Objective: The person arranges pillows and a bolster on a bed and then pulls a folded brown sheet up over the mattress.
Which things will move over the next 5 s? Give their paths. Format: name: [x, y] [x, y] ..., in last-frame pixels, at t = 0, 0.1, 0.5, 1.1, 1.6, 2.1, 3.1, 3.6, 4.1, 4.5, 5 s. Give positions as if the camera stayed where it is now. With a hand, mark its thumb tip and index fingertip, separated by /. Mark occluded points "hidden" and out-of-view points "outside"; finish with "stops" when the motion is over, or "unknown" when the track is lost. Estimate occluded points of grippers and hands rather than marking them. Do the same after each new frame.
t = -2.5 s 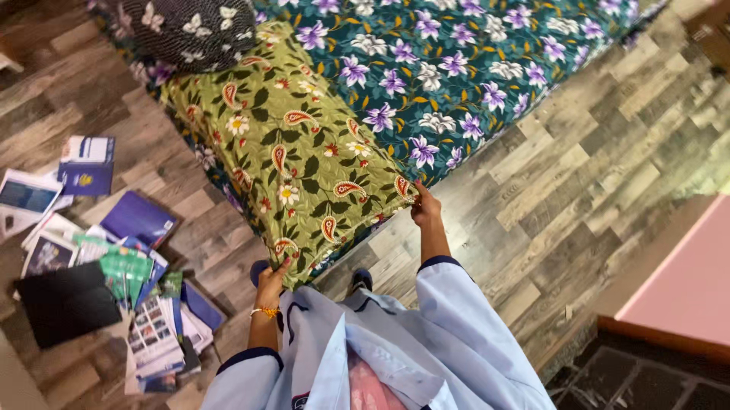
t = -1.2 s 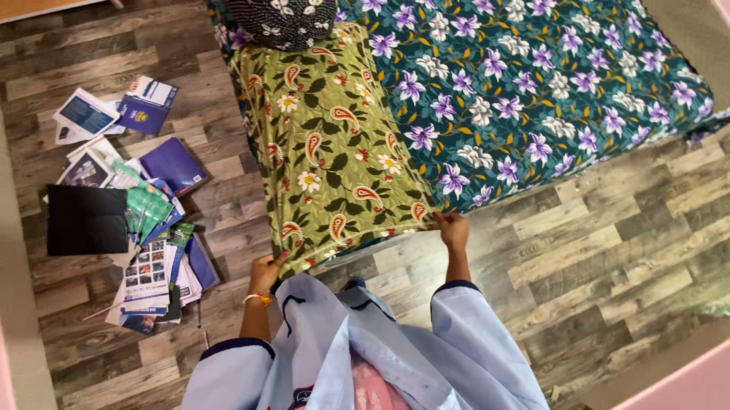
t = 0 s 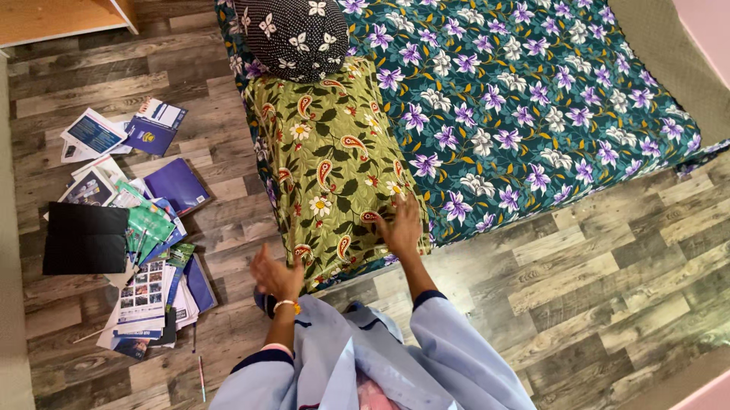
green paisley pillow: [334, 171] [331, 168] [325, 170] [335, 172] [330, 171] [318, 171] stops
black dotted bolster with white flowers: [292, 28] [292, 28] [292, 28] [292, 28] [292, 28] [292, 28] outside outside outside outside outside
left hand: [299, 258]/[265, 244] [311, 241]/[281, 220] [328, 272]/[319, 231] [325, 289]/[323, 257] [276, 253]/[278, 242] [128, 191]/[134, 187] outside outside outside outside outside
right hand: [378, 219]/[399, 195] [356, 230]/[377, 195] [363, 264]/[370, 223] [361, 266]/[375, 228] [365, 202]/[383, 196] [321, 177]/[352, 171] outside outside outside outside outside

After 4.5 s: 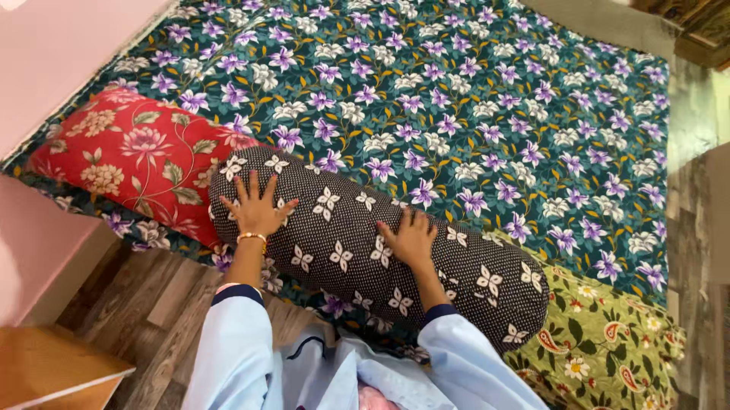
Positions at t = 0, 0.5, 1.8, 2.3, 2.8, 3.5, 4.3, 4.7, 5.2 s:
black dotted bolster with white flowers: [376, 245] [379, 240] [358, 233] [353, 237] [356, 241] [360, 246] [367, 236] [372, 235] [388, 231]
left hand: [298, 204]/[275, 176] [262, 171]/[210, 157] [245, 164]/[225, 163] [275, 176]/[247, 155] [267, 172]/[217, 160] [255, 164]/[222, 180] [256, 163]/[225, 173] [255, 162]/[220, 174] [255, 166]/[239, 169]
right hand: [382, 224]/[409, 208] [371, 214]/[398, 199] [371, 210]/[390, 203] [427, 235]/[446, 226] [496, 250]/[525, 250] [531, 261]/[539, 281] [538, 253]/[561, 274] [519, 249]/[540, 256] [389, 205]/[406, 200]

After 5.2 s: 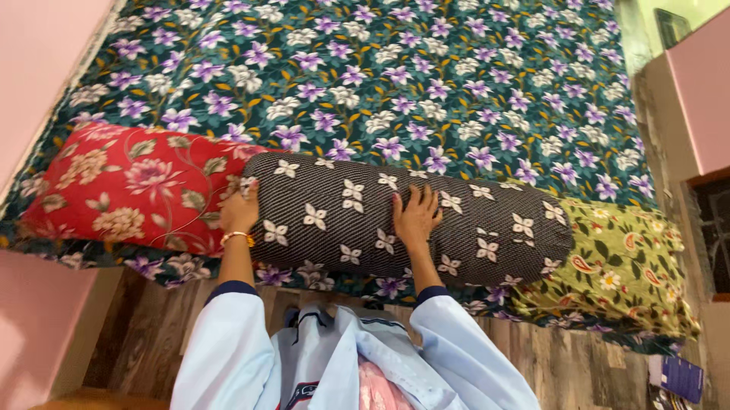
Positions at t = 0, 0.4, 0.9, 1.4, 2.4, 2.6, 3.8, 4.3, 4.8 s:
red floral pillow: [143, 188] [143, 188] [143, 188] [143, 188] [158, 198] [160, 203] [173, 202] stops
left hand: [255, 184]/[238, 190] [263, 197]/[243, 202] [262, 198]/[250, 200] [259, 199]/[250, 200] [57, 217]/[81, 240] [63, 216]/[74, 236] [155, 207]/[139, 175] stops
right hand: [401, 197]/[415, 188] [342, 191]/[357, 181] [341, 196]/[357, 185] [335, 193]/[350, 181] [166, 215]/[187, 183] [169, 215]/[190, 184] [140, 233]/[163, 189] [160, 257]/[163, 204] [158, 252]/[159, 207]

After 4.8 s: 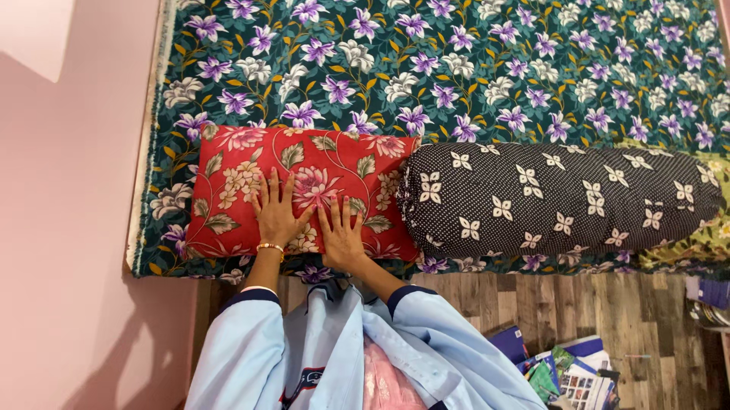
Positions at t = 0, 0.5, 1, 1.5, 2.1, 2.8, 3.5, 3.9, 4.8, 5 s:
black dotted bolster with white flowers: [565, 199] [565, 199] [565, 199] [552, 198] [561, 209] [562, 206] [555, 213] [526, 212] [537, 212] [524, 216]
left hand: [315, 206]/[291, 172] [315, 209]/[295, 174] [328, 199]/[299, 175] [446, 218]/[405, 191] [429, 214]/[412, 213] [430, 206]/[405, 192] [556, 241]/[538, 208] [623, 255]/[607, 211] stops
right hand: [325, 252]/[323, 205] [322, 253]/[324, 207] [366, 246]/[374, 212] [473, 222]/[498, 199] [486, 241]/[511, 213] [486, 244]/[511, 219] [604, 243]/[633, 227] [674, 239]/[711, 229] [711, 252]/[715, 253] [678, 258]/[686, 258]

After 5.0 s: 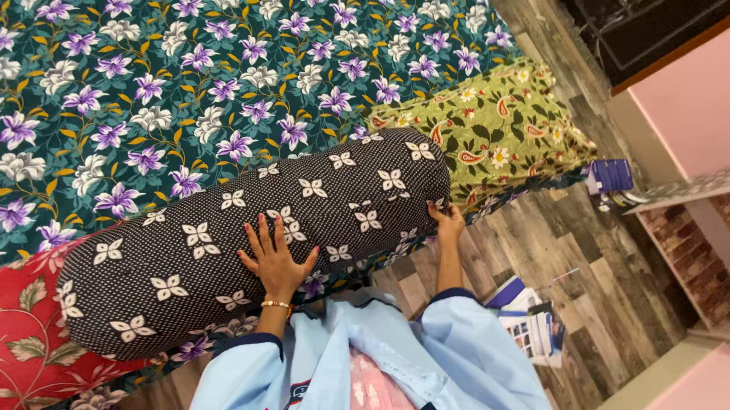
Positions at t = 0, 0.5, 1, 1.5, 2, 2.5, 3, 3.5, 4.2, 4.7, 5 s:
black dotted bolster with white flowers: [265, 237] [266, 241] [237, 250] [241, 249] [238, 259] [260, 250] [255, 254] [258, 253] [259, 247] [257, 241] [255, 234]
left hand: [315, 248]/[275, 219] [316, 250]/[276, 221] [168, 284]/[117, 302] [138, 299]/[109, 337] [134, 321]/[110, 346] [153, 290]/[106, 305] [303, 216]/[269, 195] [305, 220]/[272, 199] [359, 219]/[324, 194] [361, 214]/[330, 186] [361, 212]/[338, 183]
right hand: [428, 206]/[437, 202] [429, 198]/[448, 194] [339, 201]/[353, 181] [340, 197]/[352, 177] [343, 206]/[357, 185] [359, 197]/[372, 176] [379, 184]/[394, 161] [394, 176]/[424, 153] [422, 159]/[435, 159] [427, 166]/[443, 162] [418, 191]/[441, 173]

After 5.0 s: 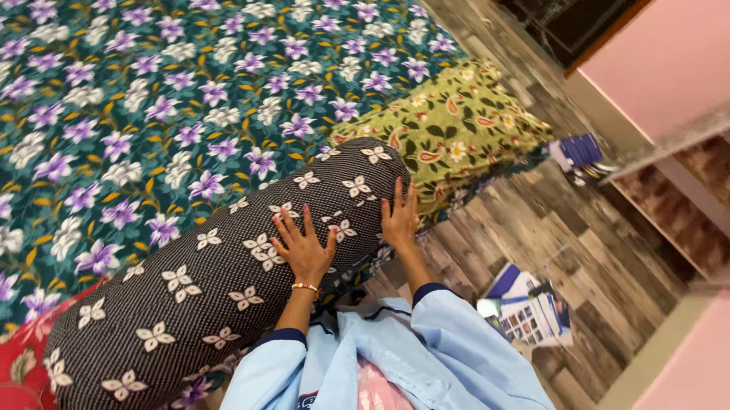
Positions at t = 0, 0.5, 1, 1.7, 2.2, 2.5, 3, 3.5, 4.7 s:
green paisley pillow: [445, 134] [445, 134] [445, 134] [445, 134] [444, 166] [443, 178] [461, 190] [453, 180] [432, 185]
black dotted bolster with white flowers: [228, 273] [539, 93] [539, 93] [539, 93] [539, 93] [539, 93] [539, 93] [539, 93] hidden
left hand: [334, 231]/[305, 207] [335, 221]/[312, 199] [422, 162]/[385, 150] [487, 153]/[448, 138] [523, 139]/[495, 124] [557, 146]/[515, 139] [556, 159]/[535, 155] [557, 162]/[543, 154] [484, 123]/[486, 139]
right hand: [386, 199]/[404, 178] [423, 218]/[431, 207] [513, 187]/[513, 184] [531, 133]/[529, 129] [513, 122]/[509, 121] [491, 115]/[489, 105] [493, 100]/[492, 101] [490, 89]/[489, 91] [512, 20]/[510, 25]

